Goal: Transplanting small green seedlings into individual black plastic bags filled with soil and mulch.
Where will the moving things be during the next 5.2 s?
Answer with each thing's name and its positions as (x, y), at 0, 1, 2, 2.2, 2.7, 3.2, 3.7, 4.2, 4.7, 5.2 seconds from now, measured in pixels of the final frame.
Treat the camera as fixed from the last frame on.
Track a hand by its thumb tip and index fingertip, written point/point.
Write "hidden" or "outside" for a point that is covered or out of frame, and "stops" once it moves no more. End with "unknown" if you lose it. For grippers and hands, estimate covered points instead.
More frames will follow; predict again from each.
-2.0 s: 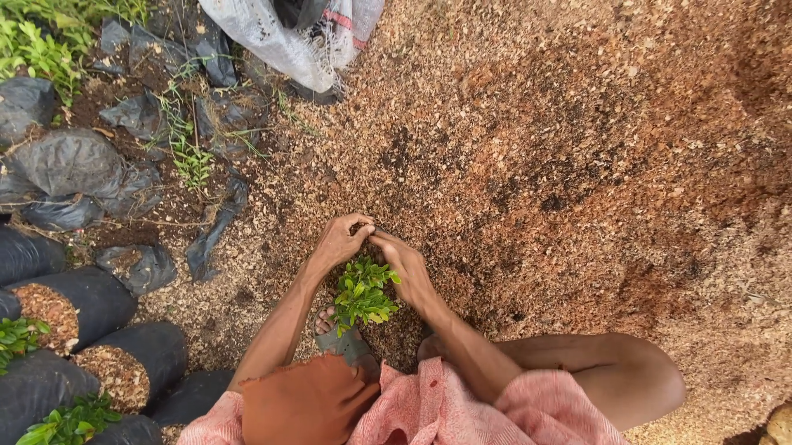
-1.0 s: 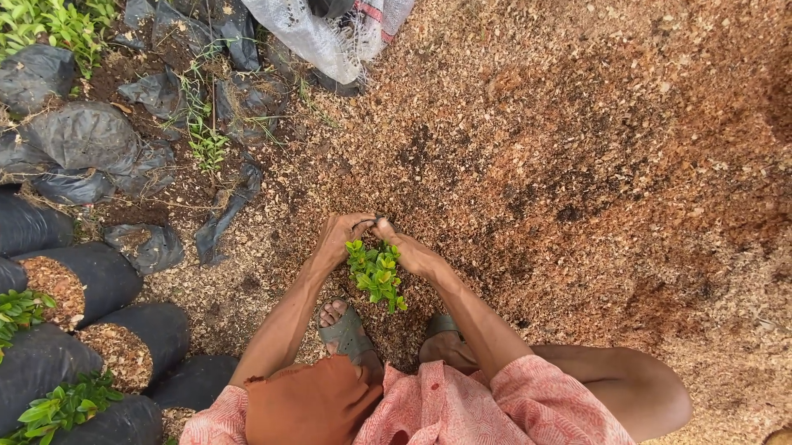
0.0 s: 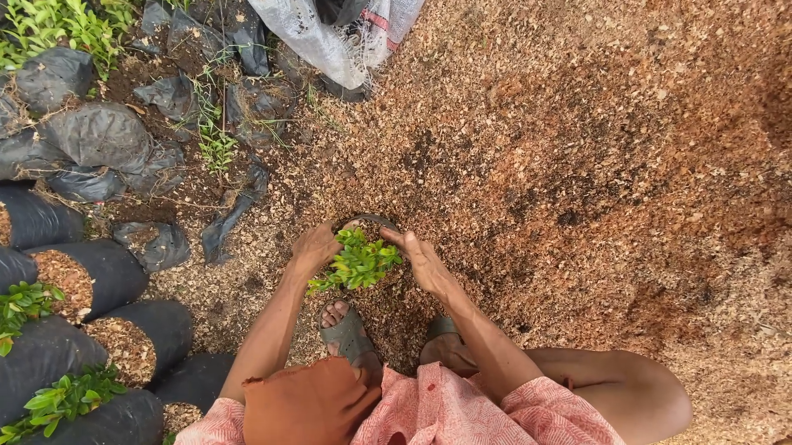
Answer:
green seedling in a black plastic bag: (365, 252) (368, 256) (367, 264) (369, 264) (368, 268) (368, 268) (368, 262) stops
left hand: (355, 227)/(350, 213) (358, 226)/(348, 219) (355, 231)/(368, 219) (363, 237)/(361, 223) (362, 235)/(359, 222) (339, 260)/(347, 231) (349, 282)/(349, 292) (343, 273)/(345, 264) (338, 275)/(346, 265) (343, 285)/(321, 236)
right hand: (408, 230)/(379, 231) (423, 238)/(409, 249) (365, 231)/(367, 238) (420, 237)/(417, 228) (395, 227)/(380, 234) (404, 264)/(376, 236) (388, 258)/(387, 260) (375, 272)/(380, 268) (383, 269)/(379, 255) (478, 247)/(495, 229)

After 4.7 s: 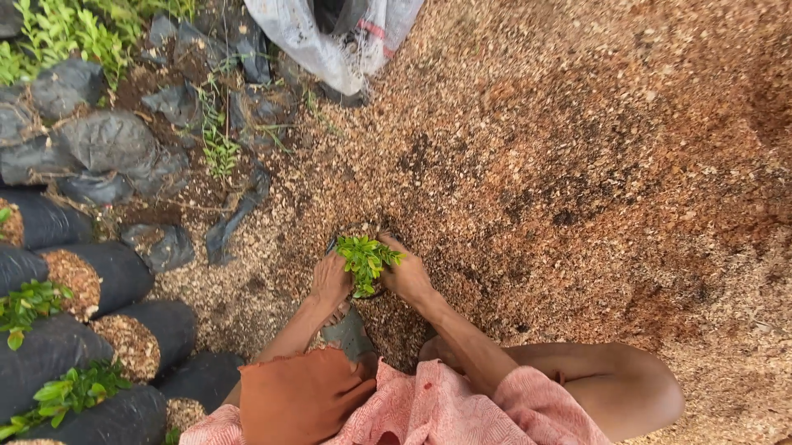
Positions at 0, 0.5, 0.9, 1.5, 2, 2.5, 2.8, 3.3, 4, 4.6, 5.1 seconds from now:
left hand: (338, 276)/(346, 266) (343, 285)/(321, 237) (352, 280)/(346, 290) (343, 288)/(341, 304) (361, 276)/(351, 228) (358, 294)/(364, 246) (354, 279)/(363, 243) (360, 236)/(347, 211) (346, 247)/(326, 223) (357, 236)/(350, 256) (357, 226)/(357, 221)
right hand: (382, 270)/(378, 256) (475, 248)/(491, 230) (523, 224)/(519, 229) (518, 213)/(508, 220) (454, 259)/(459, 231) (382, 252)/(366, 229) (383, 279)/(370, 259) (388, 254)/(420, 231) (430, 269)/(425, 247) (391, 249)/(367, 234) (384, 272)/(403, 247)

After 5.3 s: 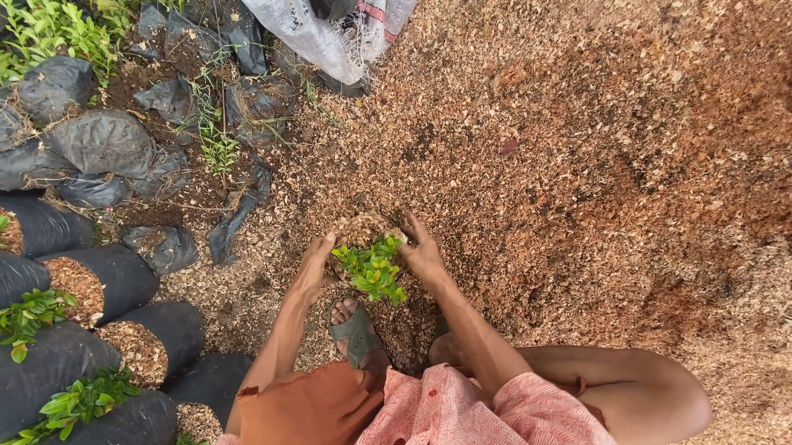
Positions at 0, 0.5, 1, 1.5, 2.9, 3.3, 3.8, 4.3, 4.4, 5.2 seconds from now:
left hand: (335, 236)/(332, 241) (343, 254)/(326, 235) (343, 254)/(333, 227) (347, 233)/(345, 221) (357, 256)/(368, 227) (372, 230)/(360, 207) (347, 229)/(330, 229) (353, 220)/(340, 200) (355, 217)/(347, 197) (345, 214)/(343, 212)
right hand: (393, 244)/(408, 211) (425, 270)/(424, 255) (394, 280)/(380, 248) (394, 249)/(407, 255) (392, 260)/(385, 237) (401, 253)/(423, 239) (455, 236)/(470, 210) (401, 208)/(417, 182) (396, 233)/(406, 191) (397, 240)/(390, 241)

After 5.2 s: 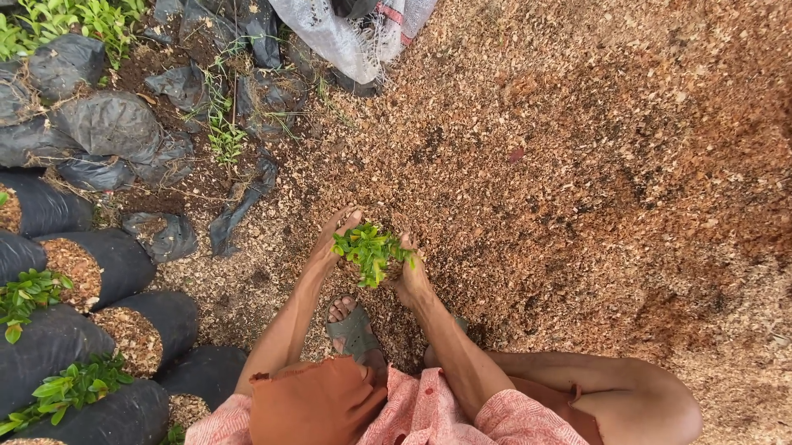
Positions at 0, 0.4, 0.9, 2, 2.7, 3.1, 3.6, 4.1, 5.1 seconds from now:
left hand: (352, 210)/(348, 208) (354, 245)/(327, 225) (342, 255)/(311, 215) (338, 211)/(334, 217) (339, 240)/(328, 237) (346, 239)/(324, 228) (331, 211)/(331, 206) (363, 280)/(362, 295) (366, 275)/(329, 245)
right hand: (402, 239)/(393, 241) (419, 230)/(422, 213) (405, 238)/(405, 215) (384, 246)/(408, 214) (444, 259)/(455, 239) (426, 258)/(433, 241) (379, 222)/(415, 193) (393, 247)/(419, 220) (397, 265)/(423, 233)

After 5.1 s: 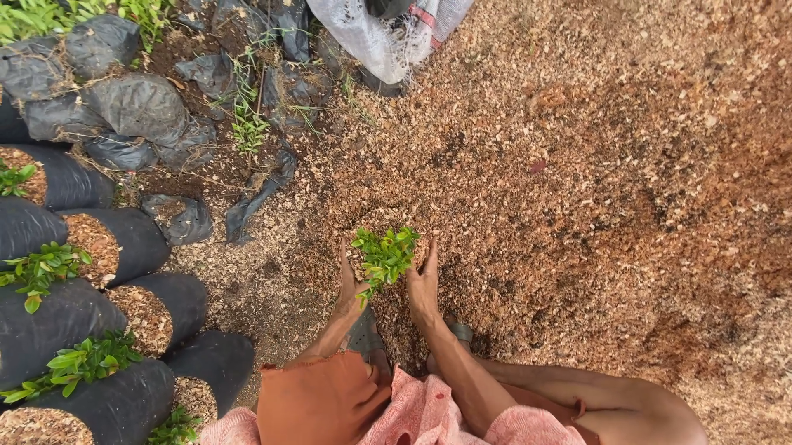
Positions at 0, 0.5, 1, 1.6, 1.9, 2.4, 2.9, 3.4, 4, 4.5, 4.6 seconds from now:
green seedling in a black plastic bag: (387, 248) (391, 250) (397, 244) (410, 217) (378, 250) (263, 410) (194, 437) outside outside outside outside
left hand: (378, 273)/(343, 240) (357, 256)/(346, 226) (348, 245)/(348, 228) (316, 335)/(302, 310) outside outside outside outside outside outside outside
right hand: (409, 267)/(438, 236) (435, 236)/(429, 216) (435, 254)/(411, 236) (427, 247)/(432, 230) (401, 275)/(402, 255) (277, 407)/(281, 380) outside/(221, 426) (228, 408)/(236, 381) (373, 223)/(375, 206) (378, 241)/(378, 225) (379, 239)/(380, 223)

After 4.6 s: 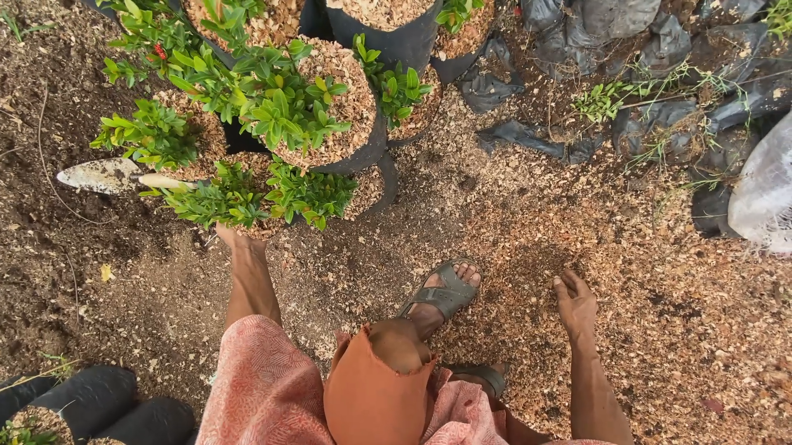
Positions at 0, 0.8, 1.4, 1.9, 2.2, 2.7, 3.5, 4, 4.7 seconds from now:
green seedling in a black plastic bag: (239, 194) (249, 217) (249, 217) hidden hidden hidden hidden hidden hidden
white woven sack with red lettering: (764, 192) (764, 192) (764, 192) (764, 192) (764, 192) outside outside outside outside
left hand: (269, 262)/(249, 257) (451, 220)/(449, 200) (541, 254)/(550, 236) (509, 226)/(506, 180) (498, 229)/(508, 185) (491, 228)/(512, 182) (494, 228)/(515, 183) stops
right hand: (556, 280)/(565, 271) (528, 242)/(534, 218) (519, 311)/(520, 296) (683, 263)/(708, 253) outside outside outside outside outside

